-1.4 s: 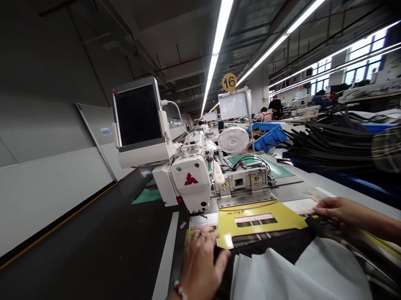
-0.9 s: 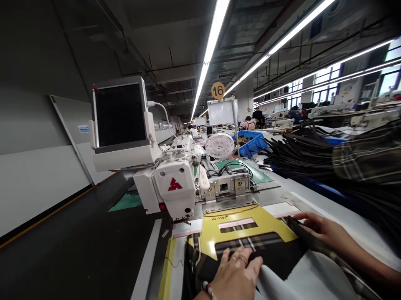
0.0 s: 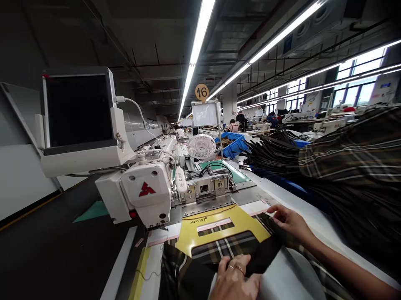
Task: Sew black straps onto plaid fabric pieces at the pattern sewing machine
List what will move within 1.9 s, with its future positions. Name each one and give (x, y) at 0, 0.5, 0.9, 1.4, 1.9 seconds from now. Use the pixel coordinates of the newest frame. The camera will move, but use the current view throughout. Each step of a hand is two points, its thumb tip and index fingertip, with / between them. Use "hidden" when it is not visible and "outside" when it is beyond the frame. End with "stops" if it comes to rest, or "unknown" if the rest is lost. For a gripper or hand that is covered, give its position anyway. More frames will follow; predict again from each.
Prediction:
plaid fabric piece with pale grey lining: (254, 263) (252, 261) (256, 261) (239, 296) (233, 277)
left hand: (261, 281)/(258, 267) (261, 282)/(258, 272) (260, 292)/(257, 263) outside/(236, 276) (220, 272)/(225, 271)
right hand: (272, 219)/(270, 214) (272, 219)/(270, 216) (270, 219)/(269, 216) (223, 277)/(216, 249) (227, 275)/(220, 270)

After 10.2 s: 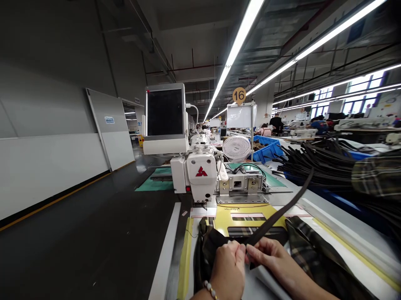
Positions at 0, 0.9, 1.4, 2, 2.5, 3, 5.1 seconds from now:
plaid fabric piece with pale grey lining: (279, 242) (263, 262) (245, 250) (242, 248) (245, 247) (244, 243) (235, 232)
long black strap: (281, 213) (270, 191) (248, 185) (248, 184) (248, 183) hidden (254, 181)
left hand: (242, 243)/(246, 263) (239, 257)/(231, 236) (206, 247)/(211, 248) (207, 244)/(216, 247) (204, 246)/(216, 239) (206, 248)/(218, 238) (205, 236)/(212, 224)
right hand: (246, 250)/(250, 262) (245, 213)/(255, 222) (210, 219)/(216, 220) (211, 222)/(215, 226) (212, 223)/(216, 223) unknown

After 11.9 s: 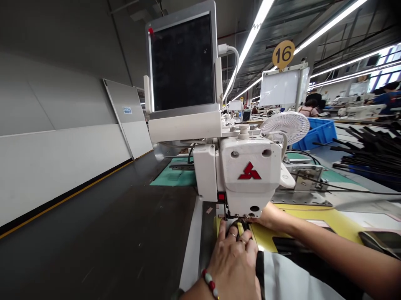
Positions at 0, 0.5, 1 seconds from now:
plaid fabric piece with pale grey lining: (298, 268) (301, 273) (312, 278)

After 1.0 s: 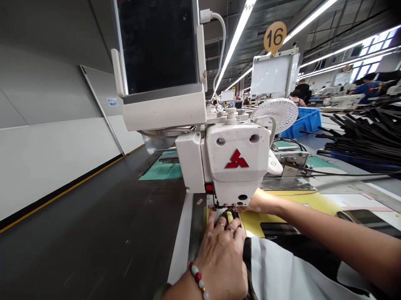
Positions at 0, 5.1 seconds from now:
plaid fabric piece with pale grey lining: (294, 260) (282, 236)
long black strap: (320, 173) (317, 164)
left hand: (244, 261)/(249, 229) (236, 254)/(241, 223)
right hand: (237, 210)/(234, 203) (251, 205)/(248, 196)

